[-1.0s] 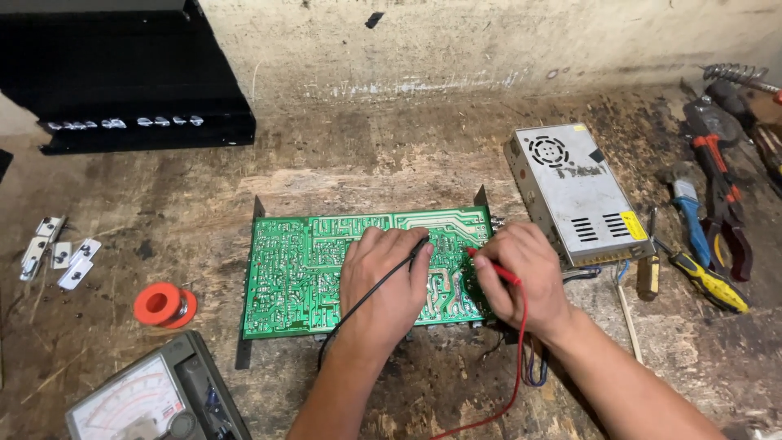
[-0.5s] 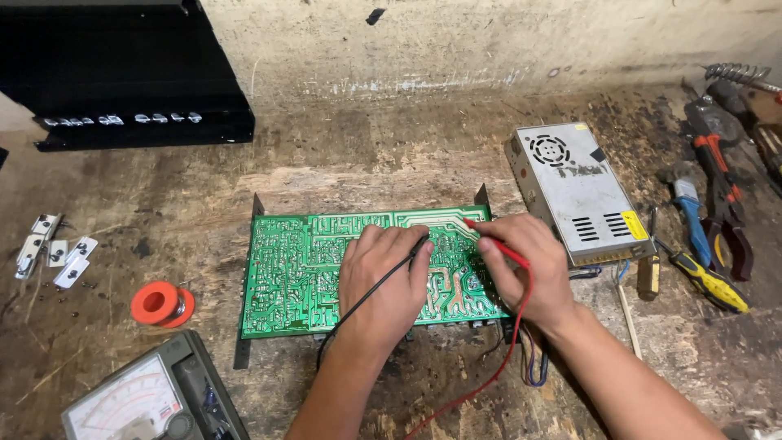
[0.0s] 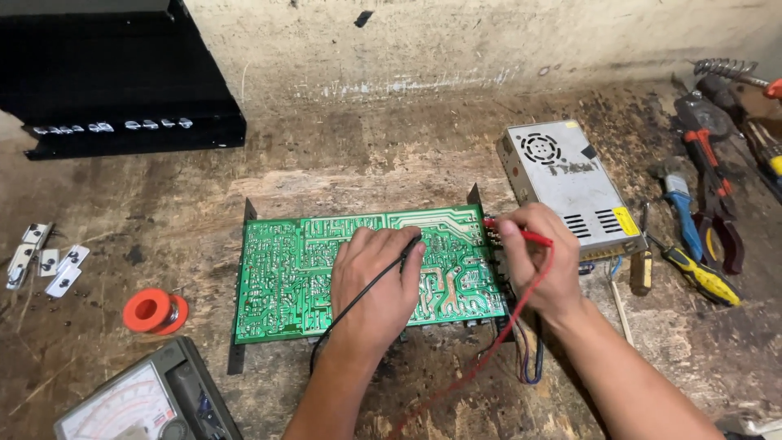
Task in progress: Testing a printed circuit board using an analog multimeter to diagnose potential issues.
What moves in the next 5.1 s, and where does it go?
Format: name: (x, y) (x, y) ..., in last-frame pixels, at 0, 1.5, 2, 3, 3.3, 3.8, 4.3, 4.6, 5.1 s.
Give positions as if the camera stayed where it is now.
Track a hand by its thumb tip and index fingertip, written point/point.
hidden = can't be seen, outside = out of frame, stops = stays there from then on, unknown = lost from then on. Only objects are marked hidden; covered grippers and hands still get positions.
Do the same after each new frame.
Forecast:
red multimeter probe: (520, 232) (513, 244) (508, 239) (516, 233) (515, 234) (505, 243) stops
black multimeter probe: (411, 244) (422, 253) (425, 252) (432, 231) (439, 240) (428, 238) (433, 242) stops
left hand: (421, 245)/(418, 234) (435, 252)/(432, 240) (437, 252)/(435, 240) (453, 233)/(450, 225) (453, 242)/(453, 233) (440, 237)/(440, 232) (444, 245)/(446, 242) stops
right hand: (505, 226)/(498, 235) (494, 228)/(496, 249) (488, 226)/(488, 241) (486, 222)/(485, 240) (485, 221)/(483, 240) (481, 227)/(479, 242) (479, 237)/(477, 248) stops

